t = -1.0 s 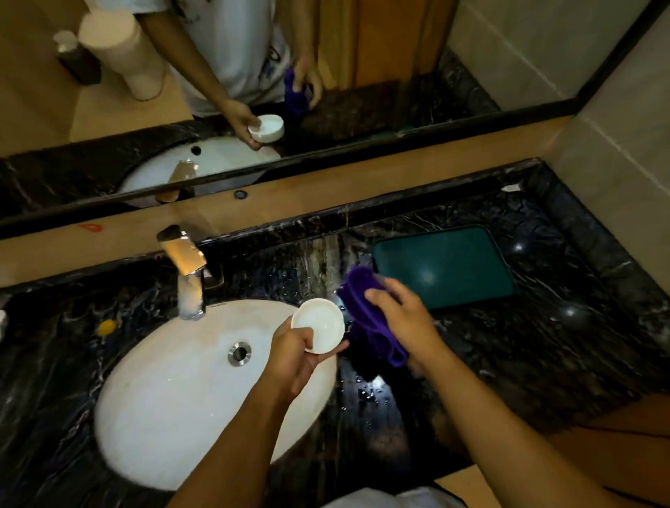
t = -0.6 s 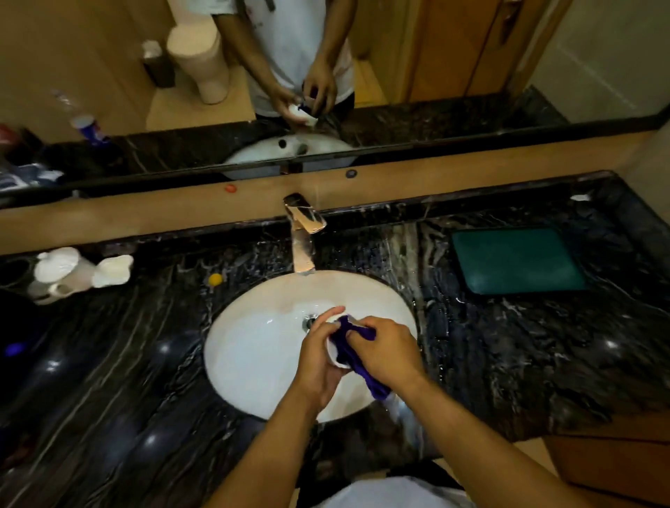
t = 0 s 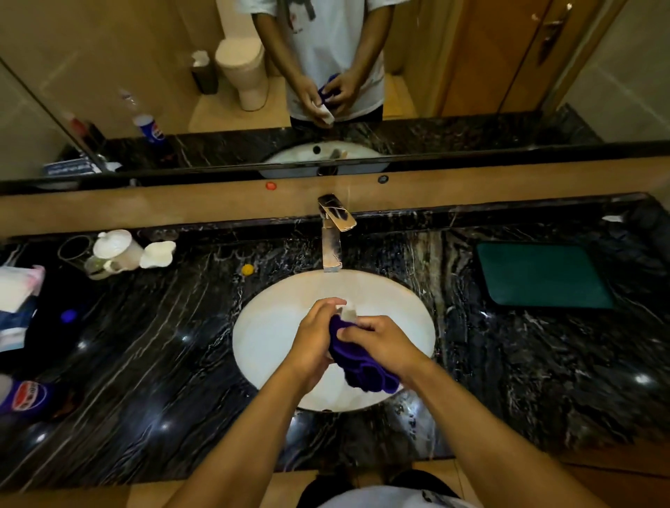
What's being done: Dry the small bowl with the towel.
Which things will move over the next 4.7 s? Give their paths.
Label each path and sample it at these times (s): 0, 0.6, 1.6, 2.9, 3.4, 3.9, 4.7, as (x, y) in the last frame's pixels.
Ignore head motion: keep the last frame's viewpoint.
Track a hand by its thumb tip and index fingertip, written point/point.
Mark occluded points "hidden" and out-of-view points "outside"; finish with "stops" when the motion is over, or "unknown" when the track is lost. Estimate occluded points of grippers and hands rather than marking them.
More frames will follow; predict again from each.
small white bowl: (339, 327) (345, 344) (356, 340) (341, 316) (344, 288) (339, 284) (359, 295)
purple towel: (361, 361) (349, 351) (377, 342) (359, 295) (372, 288) (372, 286) (388, 277)
left hand: (334, 308)/(349, 305) (350, 318)/(361, 319) (364, 291)/(375, 300) (344, 289)/(351, 281) (351, 279)/(356, 282) (336, 277)/(349, 278) (356, 270)/(352, 302)
right hand: (340, 334)/(337, 341) (352, 356)/(349, 328) (361, 310)/(366, 315) (349, 290)/(347, 262) (367, 279)/(371, 269) (375, 276)/(362, 272) (386, 259)/(370, 258)

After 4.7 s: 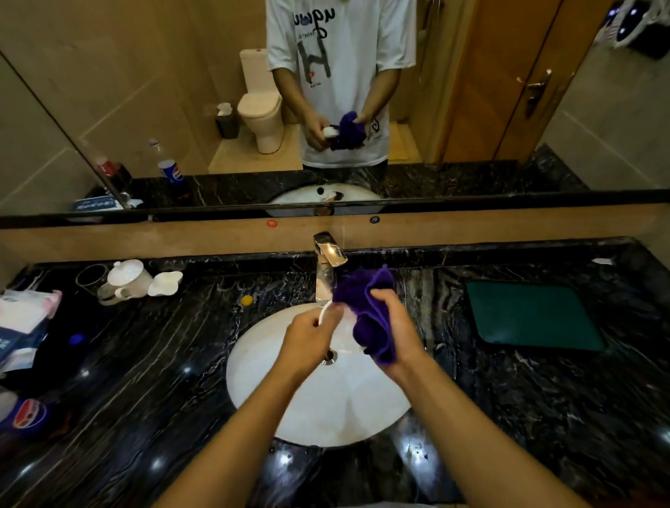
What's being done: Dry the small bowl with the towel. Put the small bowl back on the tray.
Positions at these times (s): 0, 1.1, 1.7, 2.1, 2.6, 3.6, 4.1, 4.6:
small white bowl: (341, 326) (347, 315) (359, 315) (350, 304) (333, 288) (448, 326) (499, 305) (515, 302)
purple towel: (368, 310) (380, 307) (390, 307) (386, 309) (360, 306) (517, 324) (583, 292) (594, 278)
left hand: (338, 302)/(336, 332) (341, 296)/(330, 334) (349, 298)/(336, 336) (342, 297)/(356, 338) (329, 294)/(350, 317) (449, 328)/(444, 320) (499, 307)/(493, 302) (515, 301)/(511, 298)
right hand: (367, 293)/(354, 292) (377, 290)/(358, 291) (390, 290)/(375, 287) (386, 296)/(368, 294) (365, 300)/(366, 292) (517, 324)/(521, 326) (573, 297)/(584, 297) (552, 294)/(547, 292)

